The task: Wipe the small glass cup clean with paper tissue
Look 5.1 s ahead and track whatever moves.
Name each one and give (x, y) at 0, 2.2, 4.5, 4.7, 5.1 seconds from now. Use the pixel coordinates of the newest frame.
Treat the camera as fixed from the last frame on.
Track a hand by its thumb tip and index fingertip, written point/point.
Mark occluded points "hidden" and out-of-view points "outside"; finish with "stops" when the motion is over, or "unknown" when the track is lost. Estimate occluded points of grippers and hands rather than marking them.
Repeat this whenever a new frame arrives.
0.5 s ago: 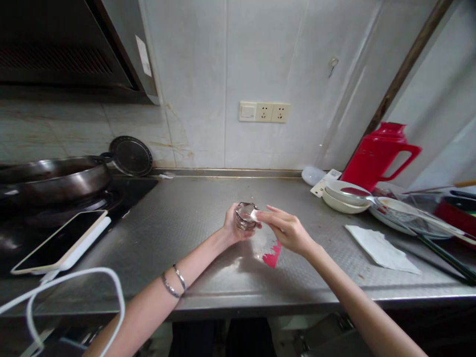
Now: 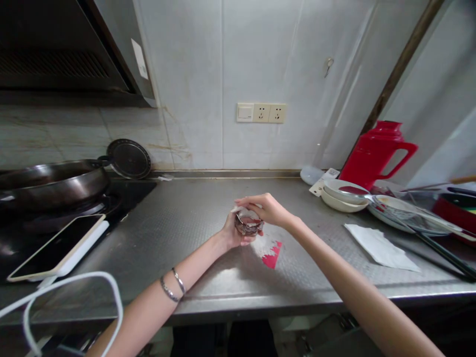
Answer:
small glass cup: (249, 222) (242, 218) hidden (235, 212) (233, 207)
small folded white tissue: (237, 209) (236, 205) (236, 215) (238, 210) (252, 207)
left hand: (244, 206)/(261, 223) (236, 207)/(249, 216) unknown
right hand: (247, 203)/(237, 205) (248, 206)/(236, 206) (250, 223)/(234, 220) (250, 211)/(241, 209) (254, 201)/(251, 202)

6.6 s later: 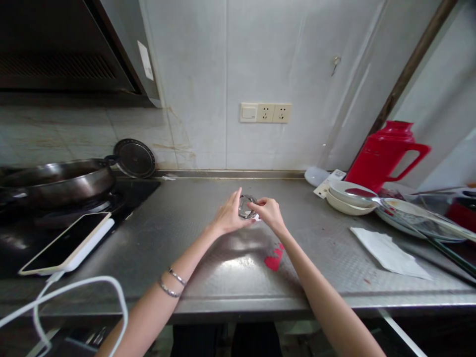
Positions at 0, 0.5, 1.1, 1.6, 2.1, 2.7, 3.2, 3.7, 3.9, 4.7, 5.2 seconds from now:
small glass cup: (247, 207) (243, 207) (236, 207) (239, 213) (237, 213) (238, 213) (239, 211) (239, 210) (240, 211) (243, 216) (245, 215)
small folded white tissue: (257, 217) (257, 217) (249, 215) (252, 216) (251, 215) (251, 193) (235, 196) (237, 196) (241, 195) (240, 204) (242, 198)
left hand: (253, 220)/(241, 188) (250, 219)/(238, 196) (244, 222)/(236, 195) (244, 228)/(239, 200) (244, 229)/(238, 201) (244, 229)/(238, 195) (244, 226)/(236, 196) (252, 224)/(235, 195) (252, 224)/(240, 200) (253, 230)/(244, 208) (255, 230)/(246, 205)
right hand: (249, 204)/(253, 210) (253, 197)/(252, 206) (250, 216)/(249, 212) (250, 216)/(252, 213) (250, 216)/(252, 215) (250, 195)/(252, 192) (242, 200)/(235, 198) (245, 201)/(236, 198) (248, 198)/(240, 197) (251, 214)/(239, 207) (252, 200)/(244, 199)

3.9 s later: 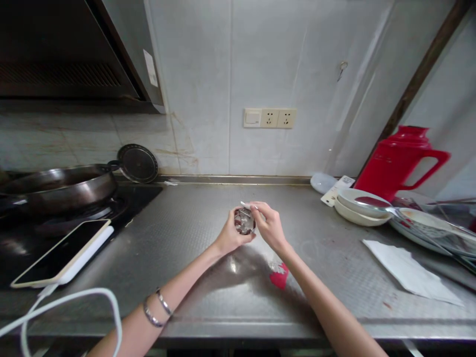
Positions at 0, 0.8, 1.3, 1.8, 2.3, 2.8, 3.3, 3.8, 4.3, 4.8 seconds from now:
small folded white tissue: (245, 205) (245, 216) (246, 209) (255, 209) (252, 221) (249, 213) (241, 216) (259, 209) (259, 210) (249, 225)
left hand: (257, 236)/(244, 209) (258, 243)/(248, 219) (260, 244)/(251, 215) (261, 243)/(250, 216) stops
right hand: (252, 208)/(244, 207) (256, 226)/(243, 218) (257, 211)/(248, 209) (264, 216)/(252, 211) (265, 227)/(251, 220) (258, 219)/(247, 216) (253, 227)/(238, 222) (267, 217)/(256, 212) (266, 220)/(256, 211) (264, 234)/(251, 224)

